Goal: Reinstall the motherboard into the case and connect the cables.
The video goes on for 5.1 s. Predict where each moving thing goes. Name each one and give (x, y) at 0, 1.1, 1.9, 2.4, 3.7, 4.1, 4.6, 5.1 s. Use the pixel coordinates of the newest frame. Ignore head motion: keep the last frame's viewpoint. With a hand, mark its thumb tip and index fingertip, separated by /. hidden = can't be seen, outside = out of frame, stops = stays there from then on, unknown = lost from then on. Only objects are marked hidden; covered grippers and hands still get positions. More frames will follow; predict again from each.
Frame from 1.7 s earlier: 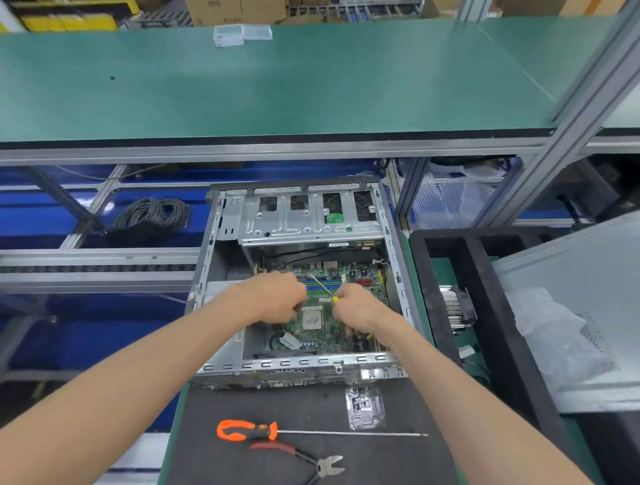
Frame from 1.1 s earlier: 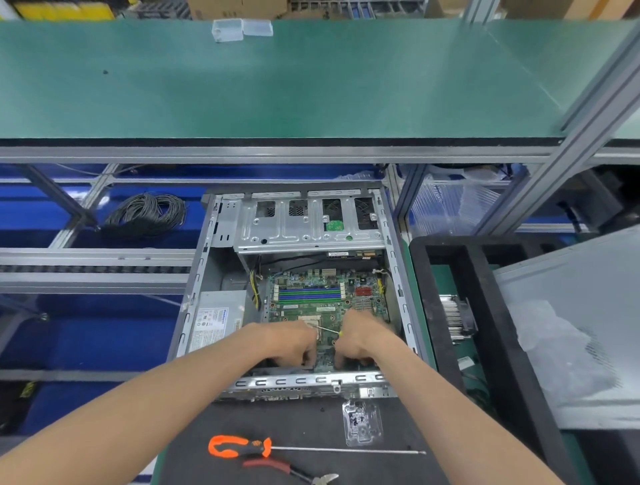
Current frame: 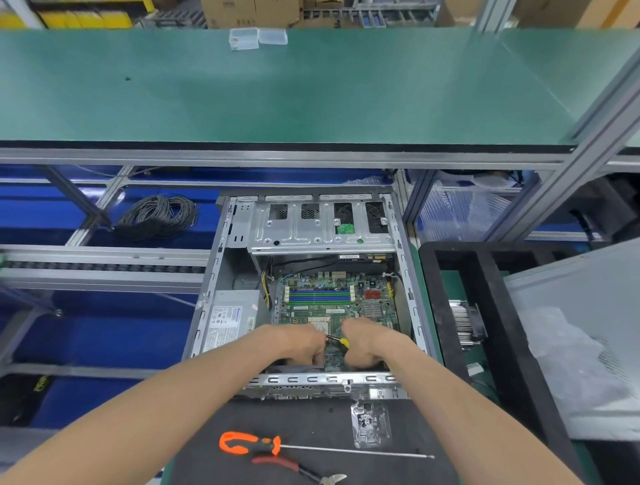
small yellow-handled screwdriver: (343, 342) (345, 338) (344, 339) (343, 339) (338, 321) (337, 325) (320, 308) (319, 304)
green motherboard: (333, 319) (334, 319) (334, 319) (332, 318) (334, 313) (333, 316) (337, 324) (338, 333)
left hand: (301, 349)/(317, 360) (296, 352)/(300, 356) (290, 354)/(313, 359) (295, 354)/(312, 360) (302, 348)/(295, 353) (301, 350)/(292, 354) (287, 353)/(285, 362) (290, 363)/(281, 362)
right hand: (358, 352)/(353, 349) (359, 348)/(355, 345) (358, 346)/(351, 337) (359, 347)/(355, 345) (342, 334)/(339, 331) (341, 334)/(337, 333) (332, 316)/(339, 323) (337, 307)/(337, 308)

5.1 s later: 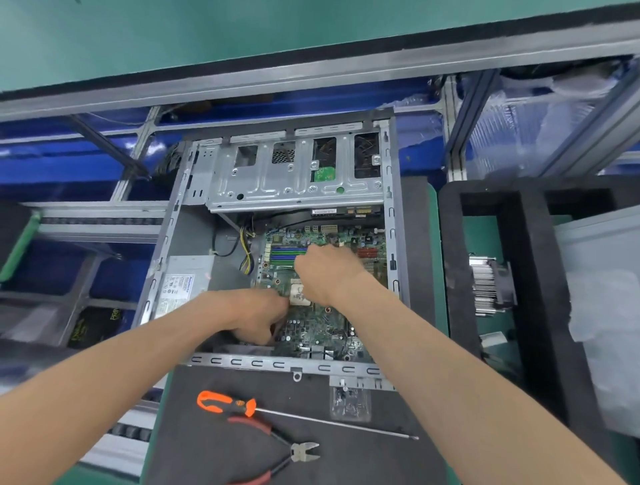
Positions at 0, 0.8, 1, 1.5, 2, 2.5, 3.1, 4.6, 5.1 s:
left hand: (264, 330)/(254, 329) (270, 335)/(277, 339) (272, 329)/(277, 332) (270, 331)/(277, 336) (271, 329)/(267, 322) (263, 325)/(259, 329) (266, 327)/(264, 334) (269, 323)/(273, 317) (269, 323)/(270, 321)

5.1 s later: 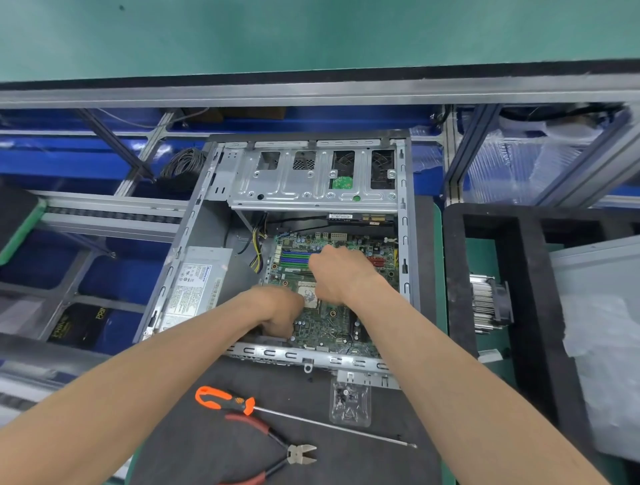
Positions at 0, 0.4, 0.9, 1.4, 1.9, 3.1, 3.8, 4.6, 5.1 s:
green motherboard: (322, 303) (326, 304) (323, 304) (325, 310) (326, 311) (322, 306) (318, 287) (326, 294) (325, 297)
left hand: (275, 321)/(275, 320) (275, 319)/(281, 312) (274, 333)/(279, 335) (267, 328)/(271, 339) (269, 329)/(274, 340) (287, 295)/(301, 301) (289, 307)/(291, 313) (394, 239)/(370, 251) (373, 238)/(366, 246)
right hand: (325, 274)/(321, 271) (324, 274)/(319, 271) (322, 274)/(319, 272) (310, 277)/(307, 273) (310, 277)/(310, 272) (311, 277)/(310, 269) (331, 293)/(333, 297) (340, 295)/(344, 291) (336, 293)/(341, 286)

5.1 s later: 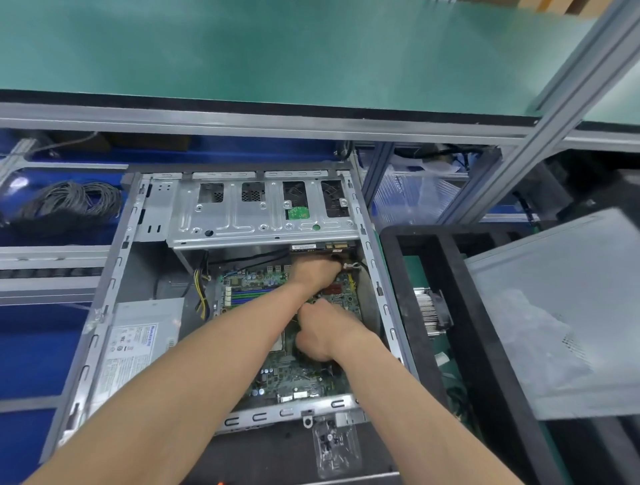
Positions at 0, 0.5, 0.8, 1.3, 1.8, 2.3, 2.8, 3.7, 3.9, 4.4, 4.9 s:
left hand: (326, 265)/(323, 274) (329, 266)/(326, 279) (329, 263)/(326, 278) (317, 248)/(320, 263) (361, 284)/(350, 278) (361, 284)/(353, 280) (361, 282)/(354, 278) (358, 281)/(353, 280) (358, 282)/(353, 281) (359, 281)/(351, 279) (354, 289)/(352, 280)

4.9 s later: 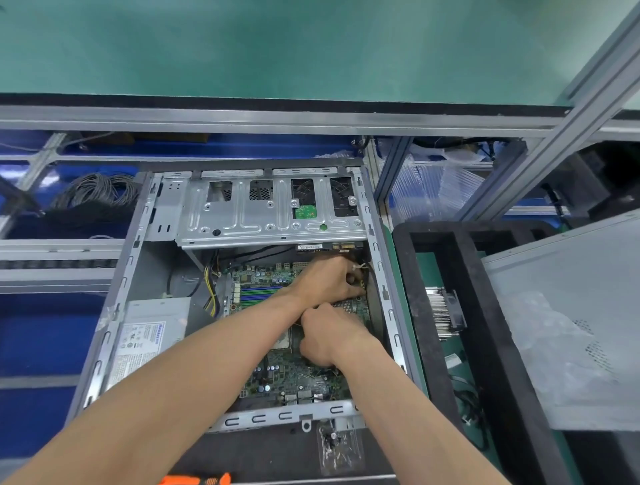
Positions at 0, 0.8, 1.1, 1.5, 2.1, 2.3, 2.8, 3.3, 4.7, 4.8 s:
left hand: (363, 289)/(361, 279) (363, 293)/(355, 285) (362, 293)/(356, 285) (365, 294)/(357, 285) (363, 293)/(356, 284) (365, 293)/(357, 284) (362, 290)/(360, 279) (362, 292)/(360, 282) (318, 277)/(320, 277) (301, 270)/(307, 272)
right hand: (311, 332)/(310, 322) (314, 334)/(313, 329) (315, 333)/(312, 327) (314, 333)/(312, 324) (315, 333)/(313, 327) (314, 333)/(313, 324) (316, 333)/(315, 326) (316, 332)/(314, 326) (312, 339)/(312, 341) (315, 335)/(317, 339)

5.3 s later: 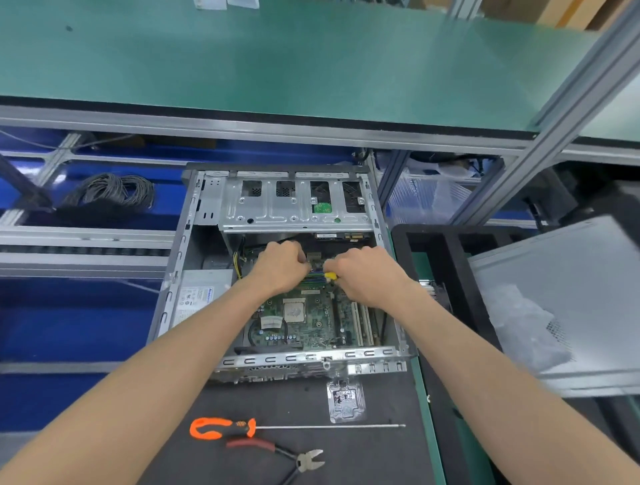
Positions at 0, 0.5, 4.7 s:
small yellow-handled screwdriver: (328, 275) (348, 281) (338, 255)
left hand: (304, 262)/(304, 264) (337, 326)/(322, 330) unknown
right hand: (342, 275)/(328, 265) (369, 271)/(354, 272) (342, 256)/(342, 247)

